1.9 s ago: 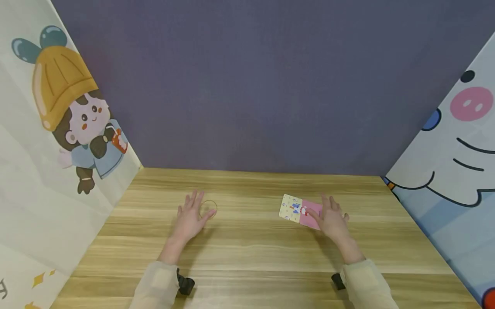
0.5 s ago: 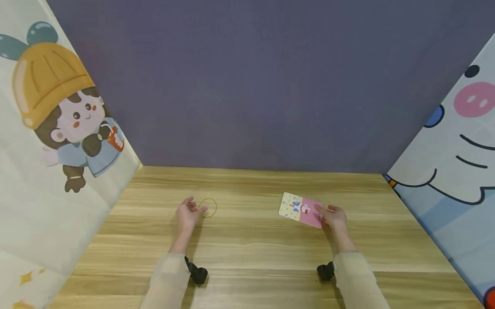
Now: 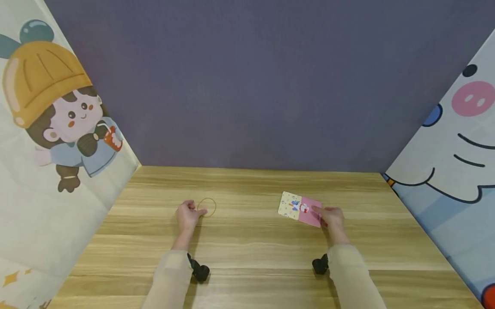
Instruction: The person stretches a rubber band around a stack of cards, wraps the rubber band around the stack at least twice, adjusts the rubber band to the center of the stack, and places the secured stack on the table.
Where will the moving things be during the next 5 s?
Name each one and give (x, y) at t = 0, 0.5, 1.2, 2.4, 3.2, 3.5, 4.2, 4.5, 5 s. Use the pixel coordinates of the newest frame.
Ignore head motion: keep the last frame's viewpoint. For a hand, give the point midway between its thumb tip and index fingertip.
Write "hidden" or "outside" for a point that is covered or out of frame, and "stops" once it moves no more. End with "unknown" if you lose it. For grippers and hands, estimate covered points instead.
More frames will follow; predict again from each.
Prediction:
pink and yellow card stack: (299, 209) (300, 209) (298, 210) (298, 209) (299, 207) (297, 206) (295, 202) (293, 203) (289, 209)
thin yellow rubber band: (207, 207) (207, 207) (207, 207) (209, 208) (209, 209) (209, 209) (212, 212) (217, 211) (220, 211)
left hand: (200, 207) (202, 208) (203, 210) (204, 209) (202, 208) (203, 211) (209, 206) (213, 204) (216, 205)
right hand: (324, 212) (320, 214) (320, 216) (319, 214) (319, 211) (318, 210) (318, 201) (317, 200) (315, 207)

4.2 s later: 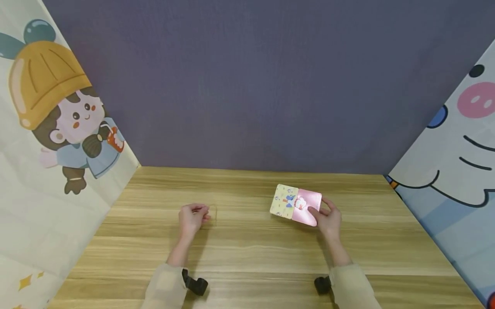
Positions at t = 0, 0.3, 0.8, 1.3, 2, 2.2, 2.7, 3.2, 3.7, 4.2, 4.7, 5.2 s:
pink and yellow card stack: (295, 204) (294, 206) (290, 212) (281, 213) (275, 212) (273, 212) (267, 218) (265, 226) (266, 226) (267, 226) (265, 234) (263, 235)
thin yellow rubber band: (211, 214) (216, 213) (216, 214) (225, 213) (235, 215) (236, 216) (236, 219) (235, 227) (238, 228) (239, 226) (240, 234) (239, 234)
left hand: (208, 208) (211, 207) (214, 208) (223, 203) (235, 205) (235, 205) (235, 204) (234, 204) (237, 210) (239, 211) (240, 206) (240, 200)
right hand: (318, 204) (318, 203) (315, 210) (309, 211) (303, 211) (301, 212) (295, 215) (293, 220) (292, 219) (292, 220) (289, 224) (287, 225)

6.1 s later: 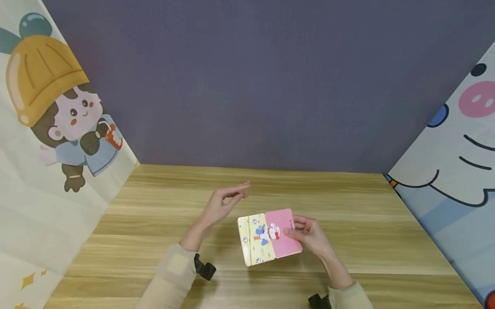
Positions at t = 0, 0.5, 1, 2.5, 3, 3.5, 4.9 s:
thin yellow rubber band: (248, 229) (250, 228) (252, 230) (251, 235) (253, 234) (257, 236) (248, 221)
left hand: (248, 193) (248, 193) (249, 202) (251, 202) (249, 205) (259, 213) (256, 200)

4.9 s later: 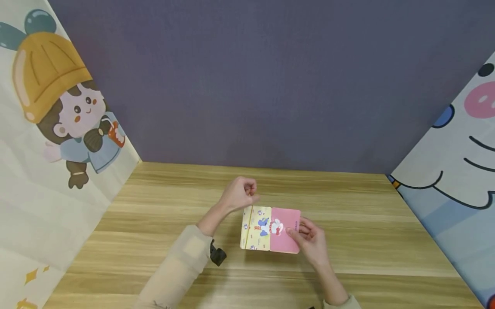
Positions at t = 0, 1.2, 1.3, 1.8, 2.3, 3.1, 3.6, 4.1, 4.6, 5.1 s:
pink and yellow card stack: (271, 229) (274, 225) (276, 222) (280, 218) (286, 216) (296, 212) (293, 214) (285, 219) (276, 232) (271, 252)
thin yellow rubber band: (250, 221) (254, 211) (256, 209) (262, 200) (253, 206) (251, 209) (255, 217) (258, 224) (256, 232) (248, 248)
left hand: (258, 199) (268, 185) (268, 186) (269, 185) (259, 196) (252, 206) (257, 210) (260, 217) (258, 222) (254, 219)

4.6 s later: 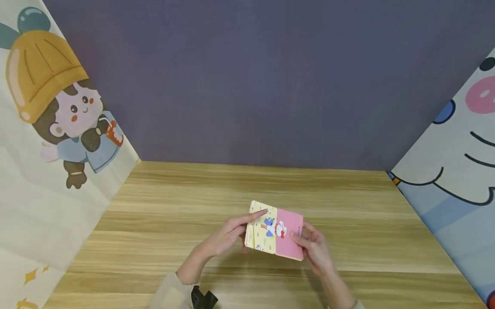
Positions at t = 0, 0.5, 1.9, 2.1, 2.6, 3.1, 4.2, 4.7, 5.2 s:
pink and yellow card stack: (275, 230) (270, 251) (271, 261) (271, 261) (270, 257) (275, 253) (279, 251) (282, 248) (278, 235)
thin yellow rubber band: (254, 231) (247, 247) (261, 252) (260, 253) (258, 254) (259, 252) (264, 248) (270, 246) (262, 230)
left hand: (257, 220) (253, 218) (254, 218) (252, 222) (243, 222) (249, 221) (255, 212) (269, 221) (263, 223)
right hand: (294, 231) (286, 242) (288, 247) (288, 248) (288, 243) (293, 241) (294, 242) (297, 239) (301, 230)

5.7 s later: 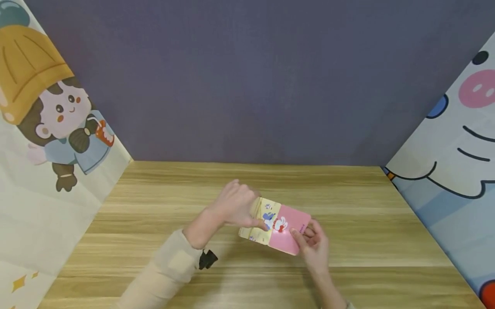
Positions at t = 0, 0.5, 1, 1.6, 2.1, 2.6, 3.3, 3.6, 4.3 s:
pink and yellow card stack: (275, 226) (279, 222) (286, 218) (292, 211) (299, 209) (295, 208) (286, 205) (284, 208) (278, 212)
thin yellow rubber band: (256, 215) (262, 206) (271, 203) (279, 198) (287, 198) (282, 197) (267, 194) (263, 200) (256, 209)
left hand: (262, 221) (269, 220) (279, 210) (275, 222) (285, 249) (286, 240) (261, 232) (254, 223) (249, 194)
right hand: (298, 227) (300, 228) (305, 226) (309, 220) (316, 217) (311, 216) (310, 210) (309, 212) (305, 210)

